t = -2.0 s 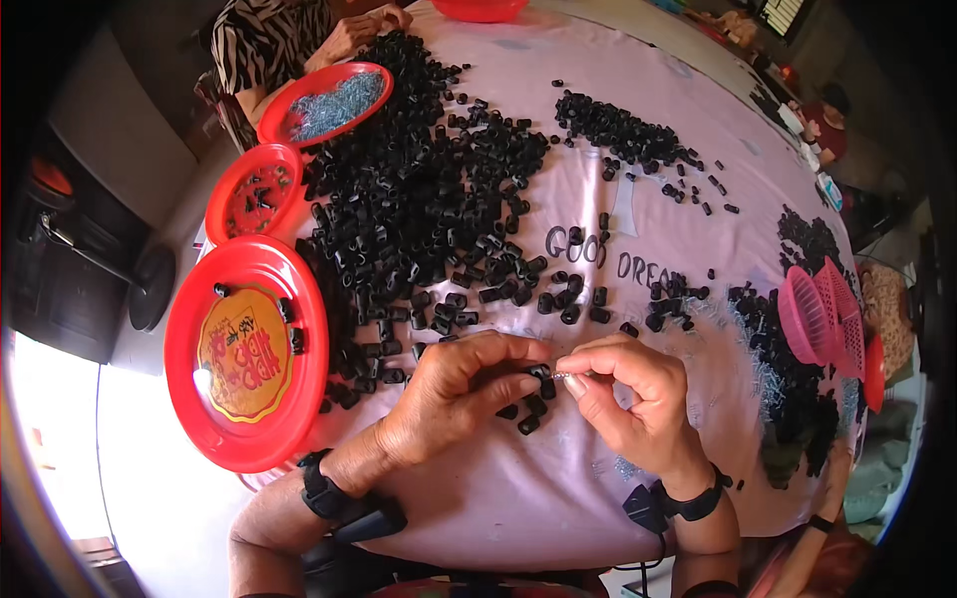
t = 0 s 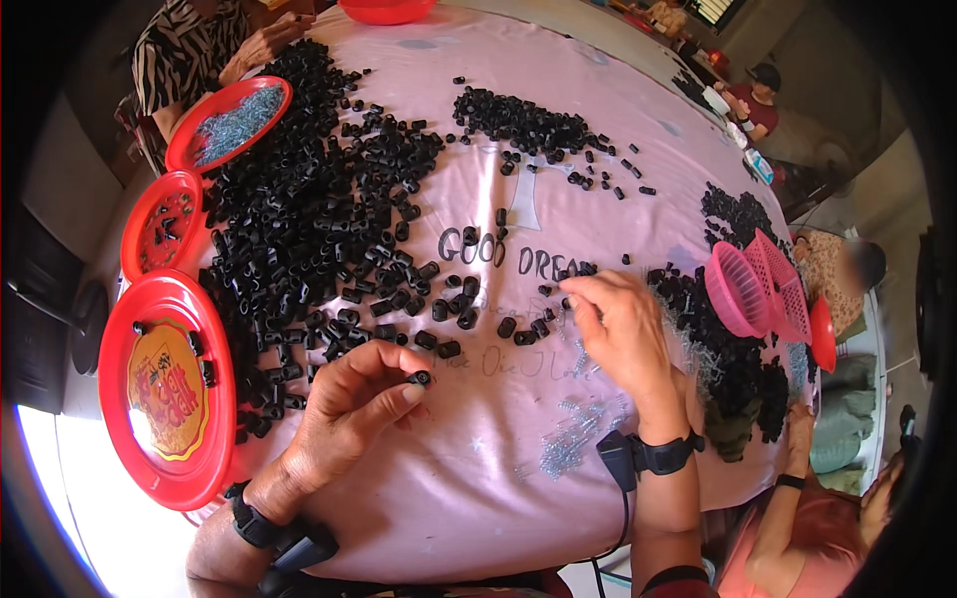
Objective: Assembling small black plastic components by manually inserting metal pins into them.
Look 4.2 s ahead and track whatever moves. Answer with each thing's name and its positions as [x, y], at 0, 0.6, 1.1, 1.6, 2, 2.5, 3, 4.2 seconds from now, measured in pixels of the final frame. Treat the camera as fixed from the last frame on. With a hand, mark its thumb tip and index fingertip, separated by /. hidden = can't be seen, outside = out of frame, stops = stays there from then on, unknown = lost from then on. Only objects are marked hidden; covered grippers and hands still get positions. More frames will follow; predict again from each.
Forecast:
black plastic component: [420, 378] [438, 393] [442, 405] [437, 403] [439, 402] [438, 404] [439, 405] [433, 393]
small black plastic insert: hidden [540, 316] [461, 395] [456, 399] [458, 394] hidden hidden hidden
left hand: [417, 390]/[424, 371] [438, 405]/[453, 379] [444, 418]/[456, 394] [444, 416]/[450, 395] [446, 419]/[453, 392] [433, 417]/[432, 401] [432, 420]/[427, 404] [421, 395]/[431, 396]
right hand: [577, 304]/[567, 288] [555, 321]/[548, 306] [481, 399]/[460, 382] [478, 402]/[459, 386] [476, 396]/[460, 377] [458, 405]/[455, 396] [455, 405]/[454, 399] [430, 425]/[423, 363]

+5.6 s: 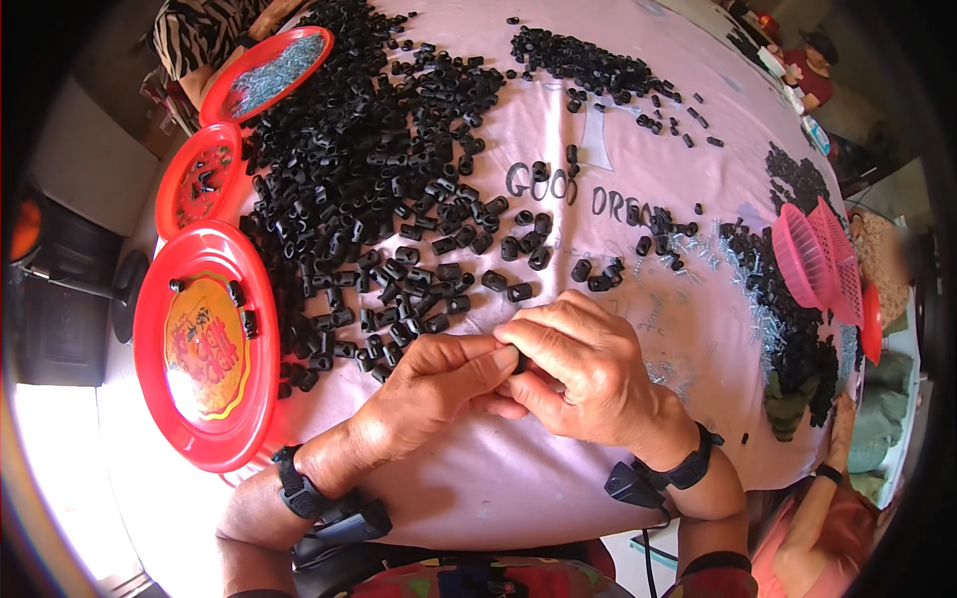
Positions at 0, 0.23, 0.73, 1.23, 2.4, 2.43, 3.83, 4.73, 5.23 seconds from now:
black plastic component: [519, 362] [516, 343] [503, 334] [195, 300] stops
left hand: [507, 351]/[534, 377] [491, 333]/[527, 342] [485, 337]/[518, 355] [170, 299]/[207, 279] [495, 394]/[523, 352] [493, 388]/[521, 343] [590, 390]/[621, 339] [487, 296]/[507, 260] [465, 253]/[483, 235]
right hand: [516, 368]/[506, 331] [513, 353]/[511, 311] [514, 357]/[518, 301] [622, 263]/[618, 271] [614, 285]/[615, 277] [612, 278]/[613, 271] [609, 256]/[602, 252] [606, 270]/[597, 263] [608, 265]/[602, 258]

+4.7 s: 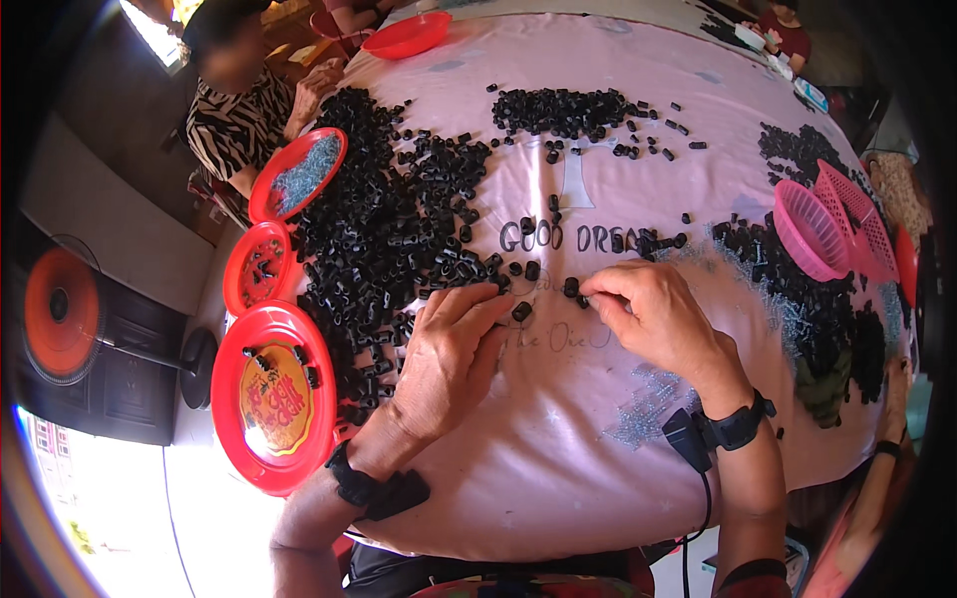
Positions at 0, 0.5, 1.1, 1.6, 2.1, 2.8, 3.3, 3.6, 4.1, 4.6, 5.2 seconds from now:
black plastic component: hidden hidden hidden [504, 314] [506, 350] [516, 359] [513, 362] [483, 331] [526, 363] [518, 358] [524, 368]
small metal pin: [583, 295] [586, 293] [566, 316] [551, 325] [532, 339] [531, 357] [531, 362] hidden hidden hidden hidden
small black plastic insert: hidden hidden hidden hidden hidden [563, 302] [563, 302] [563, 302] [561, 300] [497, 350] hidden
left hand: [496, 337]/[508, 304] [473, 304]/[486, 287] [499, 326]/[498, 302] [504, 324]/[509, 300] [498, 347]/[513, 324] [512, 363]/[528, 351] [507, 363]/[539, 356] [481, 339]/[502, 327] [522, 367]/[543, 354] [519, 365]/[532, 350] [530, 382]/[533, 366]
right hand: [598, 297]/[590, 293] [599, 292]/[594, 287] [575, 314]/[573, 309] [567, 325]/[559, 314] [551, 343]/[546, 328] [550, 358]/[516, 336] [548, 362]/[523, 340] [610, 288]/[602, 271] [594, 307]/[591, 291] [551, 355]/[533, 334] [551, 370]/[545, 359]

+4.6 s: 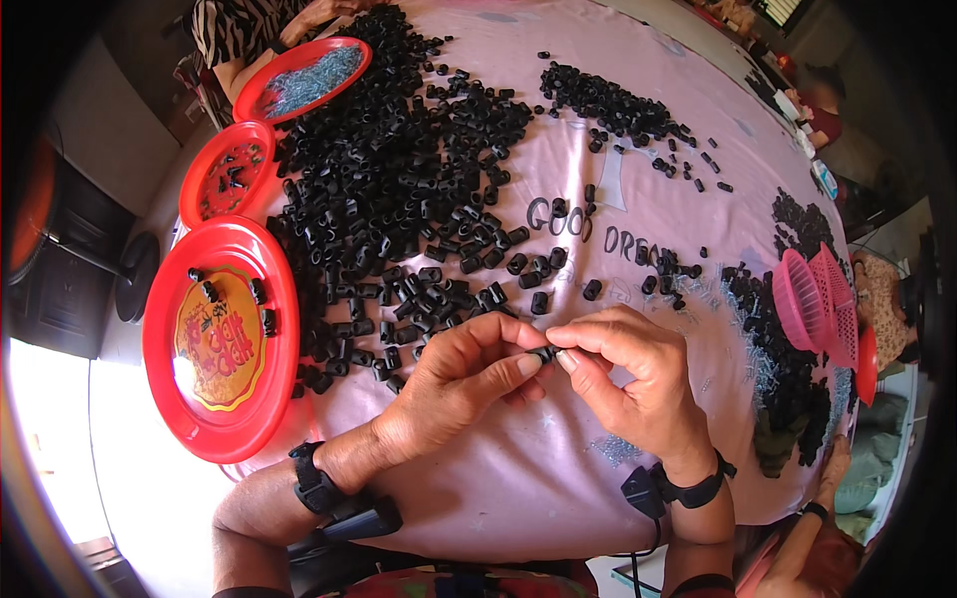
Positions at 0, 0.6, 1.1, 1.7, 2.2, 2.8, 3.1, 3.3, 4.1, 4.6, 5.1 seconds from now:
black plastic component: [540, 354] [542, 367] [526, 358] [532, 355] [547, 362] [549, 370] [513, 337] [430, 321] [203, 271] stops
left hand: [531, 360]/[543, 345] [532, 378]/[537, 361] [523, 369]/[525, 352] [531, 361]/[540, 357] [537, 360]/[556, 364] [538, 364]/[561, 383] [495, 330]/[524, 345] [300, 267]/[349, 266] [519, 301]/[517, 264] [517, 360]/[547, 307] [556, 363]/[559, 320]
right hand: [567, 357]/[558, 331] [561, 371]/[564, 361] [550, 369]/[549, 352] [535, 387]/[537, 319] [537, 384]/[536, 326] [544, 378]/[539, 337] [537, 371]/[541, 309] [530, 374]/[520, 329] [656, 321]/[653, 318] [632, 374]/[635, 370] [608, 333]/[607, 331]

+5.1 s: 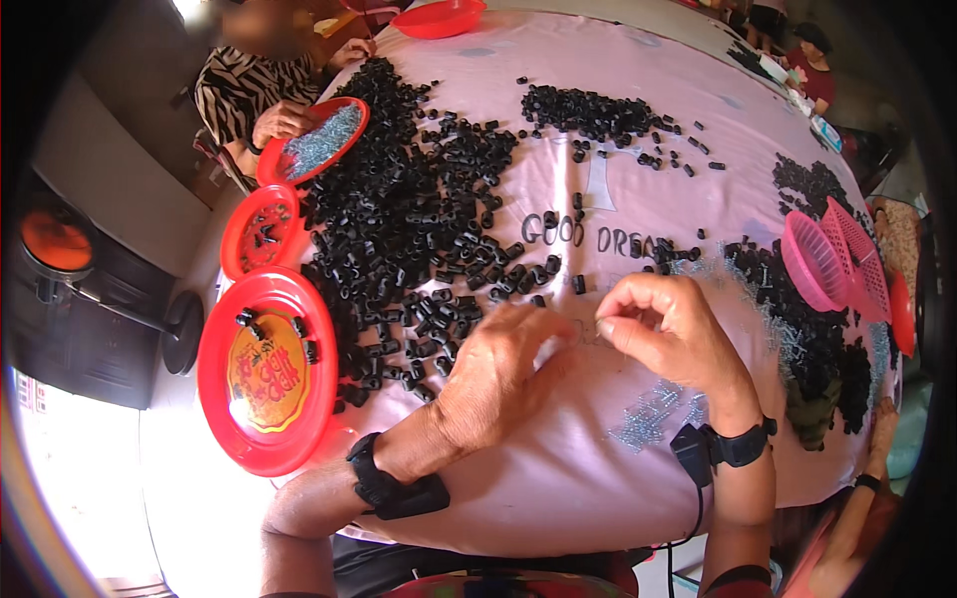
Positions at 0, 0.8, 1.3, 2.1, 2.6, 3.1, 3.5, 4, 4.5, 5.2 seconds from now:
black plastic component: hidden hidden hidden hidden hidden hidden hidden [514, 322] [499, 346] [524, 345]
small metal pin: [600, 326] [575, 331] [579, 329] [652, 266] [664, 247] [664, 246] [659, 253] [623, 289] [588, 357] [584, 333]
handful of black plastic parts: [662, 256] [662, 256] [662, 256] [662, 256] [662, 256] [636, 258] [594, 291] [529, 339] [518, 342] hidden
left hand: [564, 360]/[561, 321] [502, 341]/[499, 279] [527, 443]/[547, 382] [582, 367]/[594, 309] [577, 309]/[587, 258] [609, 271]/[618, 235] [612, 290]/[617, 274] [509, 335]/[527, 304] [491, 354]/[511, 331] [521, 356]/[534, 340]
right hand: [606, 325]/[606, 324] [585, 333]/[588, 323] [588, 333]/[592, 326] [666, 270]/[666, 269] [669, 254]/[666, 251] [673, 252]/[671, 248] [663, 262]/[661, 255] [632, 295]/[632, 290] [596, 355]/[595, 348] [593, 333]/[594, 329]

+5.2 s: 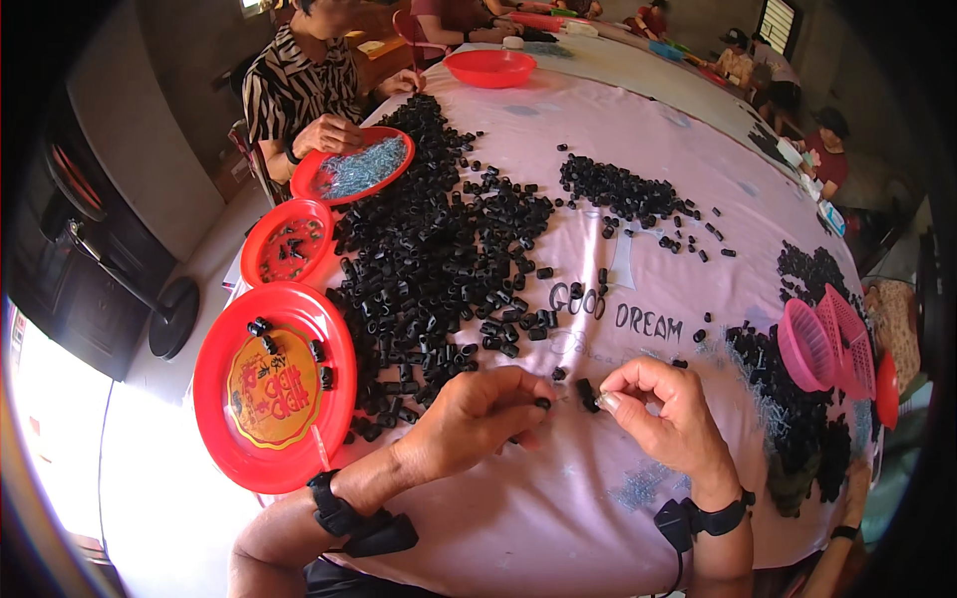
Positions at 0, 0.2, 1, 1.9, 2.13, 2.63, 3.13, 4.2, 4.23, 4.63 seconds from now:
black plastic component: [543, 404] [546, 421] [557, 431] [550, 422] [554, 420] [552, 428] [550, 427] [553, 431] stops
small metal pin: [600, 399] [592, 407] [562, 427] hidden hidden hidden hidden hidden hidden hidden
small black plastic insert: hidden hidden hidden [572, 387] [587, 389] [558, 425] [558, 426] hidden hidden hidden
left hand: [540, 413]/[552, 400] [537, 434]/[550, 413] [546, 438]/[556, 420] [541, 430]/[551, 422] [548, 428]/[557, 418] [548, 432]/[558, 426] [547, 433]/[551, 422] [546, 439]/[550, 430] stops
right hand: [609, 399]/[609, 396] [603, 406]/[599, 401] [572, 429]/[563, 414] [599, 394]/[573, 379] [595, 397]/[582, 381] [566, 424]/[554, 412] [573, 424]/[558, 412] [572, 431]/[567, 419] [572, 432]/[568, 421] [570, 437]/[568, 431]

